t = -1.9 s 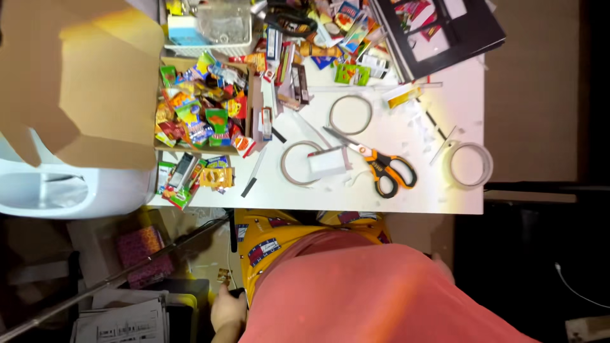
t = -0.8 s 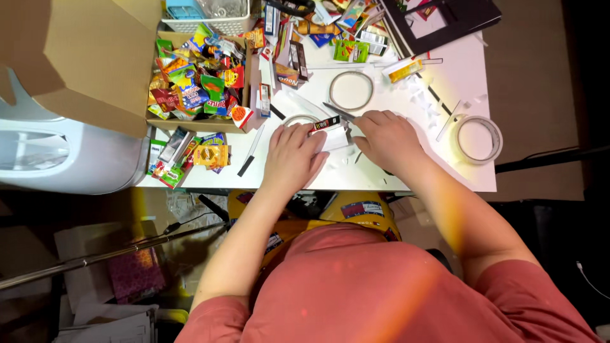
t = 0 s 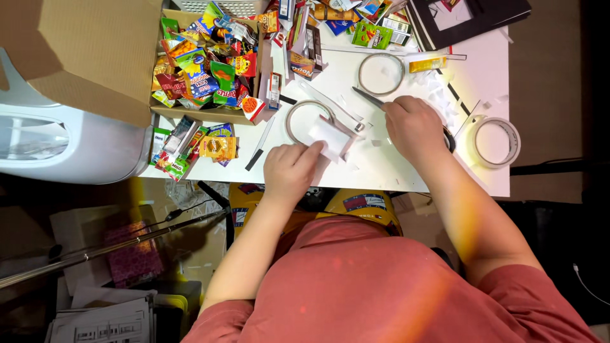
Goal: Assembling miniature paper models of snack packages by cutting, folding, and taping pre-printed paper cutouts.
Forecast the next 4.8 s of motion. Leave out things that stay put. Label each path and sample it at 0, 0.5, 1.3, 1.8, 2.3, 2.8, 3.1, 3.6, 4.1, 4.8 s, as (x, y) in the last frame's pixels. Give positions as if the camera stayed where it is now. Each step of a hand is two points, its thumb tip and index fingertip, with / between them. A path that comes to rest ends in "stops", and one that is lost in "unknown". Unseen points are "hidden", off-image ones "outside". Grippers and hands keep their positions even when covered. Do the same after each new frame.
orange and black scissors: (379, 104) (407, 125) stops
folded white paper cutout with printed edge: (331, 138) (304, 157) (310, 145) (304, 146) (314, 146) stops
thin tape roll with loose end: (310, 123) (309, 122) (335, 96) (340, 93) stops
short black strip: (254, 159) (254, 159) (254, 159) (254, 159) (254, 159) (254, 159) (254, 159) (254, 159) (267, 146) (296, 157)
long thin black strip: (457, 98) (457, 98) (457, 98) (457, 98) (457, 98) (458, 98) (428, 107) stops
left hand: (315, 149)/(321, 144) (301, 163)/(293, 152) (311, 152)/(298, 131) (302, 172)/(273, 148) (307, 173)/(298, 148) (318, 175)/(311, 157) (317, 173)/(310, 153) (310, 172)/(311, 153) (263, 160)/(263, 146) (291, 169)/(288, 151)
right hand: (392, 115)/(389, 109) (321, 139)/(322, 138) (352, 115)/(350, 112) (319, 139)/(318, 130) (384, 125)/(381, 116) (454, 111)/(462, 110) (458, 102)/(453, 89) (456, 111)/(443, 99) (442, 107)/(455, 81) (335, 148)/(319, 143)

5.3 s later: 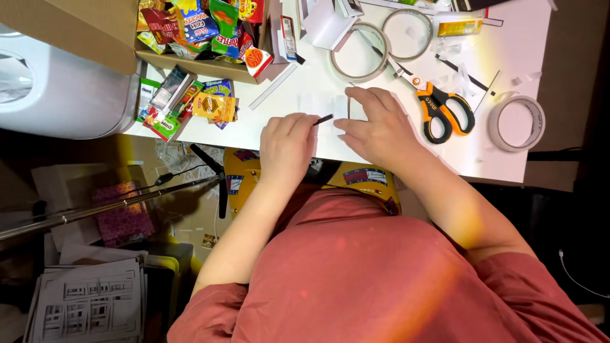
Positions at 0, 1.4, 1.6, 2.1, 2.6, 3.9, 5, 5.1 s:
short black strip: (323, 120) (285, 93) (280, 90) (275, 98) (275, 98) (284, 100) (330, 153) (331, 156)
short black strip: (299, 59) (309, 44) (333, 68) (326, 139) (331, 150) (331, 137) (331, 161) (331, 159)
left hand: (311, 127)/(315, 117) (270, 113)/(279, 99) (279, 104)/(279, 95) (325, 154)/(323, 139) (326, 151)/(324, 139) (281, 116)/(275, 105) (316, 164)/(324, 151) (319, 167)/(326, 154)
right hand: (342, 130)/(339, 120) (328, 48)/(327, 51) (348, 77)/(348, 83) (341, 143)/(334, 145) (338, 159)/(334, 158) (345, 140)/(341, 137) (341, 155)/(344, 158) (340, 158)/(344, 161)

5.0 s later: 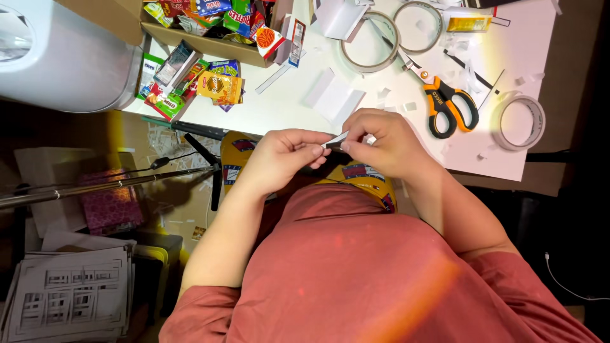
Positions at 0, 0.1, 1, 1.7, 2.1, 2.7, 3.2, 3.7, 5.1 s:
orange and black scissors: (436, 88) (436, 88) (436, 88) (437, 88) (469, 98) (371, 167) (338, 179) (324, 191) (324, 191)
short black strip: (335, 141) (336, 144) (337, 140) (326, 124) (315, 117) (314, 101) (298, 138) (280, 155) (287, 160)
left hand: (321, 151)/(329, 139) (323, 153)/(331, 141) (332, 147)/(333, 134) (315, 128)/(317, 124) (306, 121)/(305, 120) (303, 107)/(304, 105) (287, 143)/(285, 142) (273, 157)/(270, 157) (279, 163)/(277, 162)
right hand: (347, 142)/(350, 146) (346, 145)/(349, 149) (349, 146)/(348, 137) (448, 116)/(442, 87) (481, 129)/(474, 92) (373, 208)/(359, 152) (350, 209)/(337, 163) (340, 220)/(316, 183) (333, 224)/(313, 183)

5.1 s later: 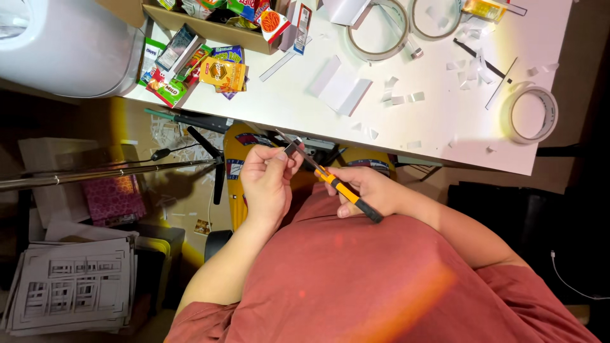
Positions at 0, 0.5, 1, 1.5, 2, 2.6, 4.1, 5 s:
orange and black scissors: (330, 179) (329, 179) (328, 179) (446, 117) (450, 96) (456, 98) stops
short black strip: (292, 149) (290, 149) (283, 151) (293, 129) (295, 122) (325, 133) (322, 126) (335, 118)
left hand: (284, 152)/(282, 150) (284, 152)/(282, 150) (274, 154)/(274, 152) (288, 138)/(292, 116) (300, 126)/(298, 109) (326, 143)/(324, 128) (318, 131)/(319, 117) (325, 142)/(317, 97)
right hand: (339, 214)/(319, 173) (336, 209)/(317, 169) (340, 215)/(314, 175) (436, 154)/(445, 107) (448, 132)/(456, 92) (348, 136)/(344, 121) (332, 126)/(325, 119) (337, 119)/(339, 117)

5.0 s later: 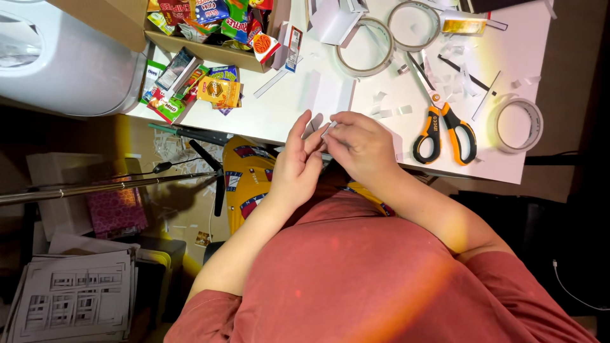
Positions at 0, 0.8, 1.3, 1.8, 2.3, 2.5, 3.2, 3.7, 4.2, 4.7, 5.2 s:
short black strip: (326, 131) (320, 141) (322, 142) (321, 147) (320, 142) (320, 143) (325, 150) (317, 147) (320, 153) stops
left hand: (316, 154)/(308, 112) (313, 150)/(299, 112) (317, 153)/(303, 112) (316, 157)/(309, 120) (313, 146)/(294, 112) (316, 150)/(303, 117) (313, 153)/(298, 121) (304, 151)/(286, 121) (311, 158)/(301, 128) (305, 157)/(296, 129) (310, 159)/(306, 133)
right hand: (328, 132)/(329, 130) (326, 138)/(324, 139) (325, 142)/(325, 139) (326, 141)/(326, 143) (324, 148)/(321, 140) (328, 142)/(326, 140) (340, 143)/(342, 146) (336, 143)/(327, 140) (325, 155)/(323, 147) (329, 156)/(319, 153) (331, 151)/(321, 150)

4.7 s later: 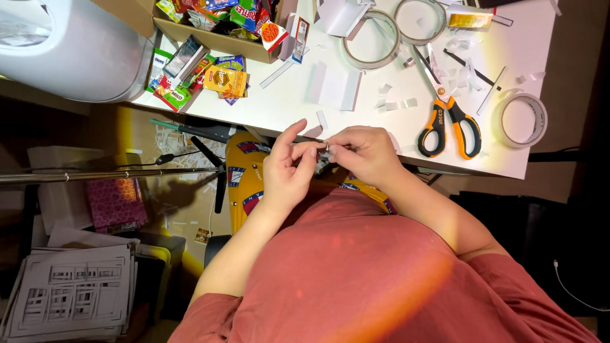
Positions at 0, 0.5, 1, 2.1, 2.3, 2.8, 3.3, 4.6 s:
short black strip: (323, 149) (326, 149) (324, 145) (291, 164) (300, 160) (322, 148) (322, 143) (331, 140)
left hand: (311, 149)/(302, 120) (315, 151)/(312, 124) (311, 146)/(305, 121) (293, 149)/(300, 139) (298, 149)/(307, 140) (317, 151)/(318, 142) (317, 147)/(324, 143) (324, 146)/(326, 142)
right hand: (334, 149)/(324, 146) (336, 143)/(326, 142) (339, 143)/(329, 144) (340, 124)/(327, 119) (331, 133)/(331, 134) (328, 142)/(323, 141) (329, 141)/(324, 134) (337, 140)/(333, 131)

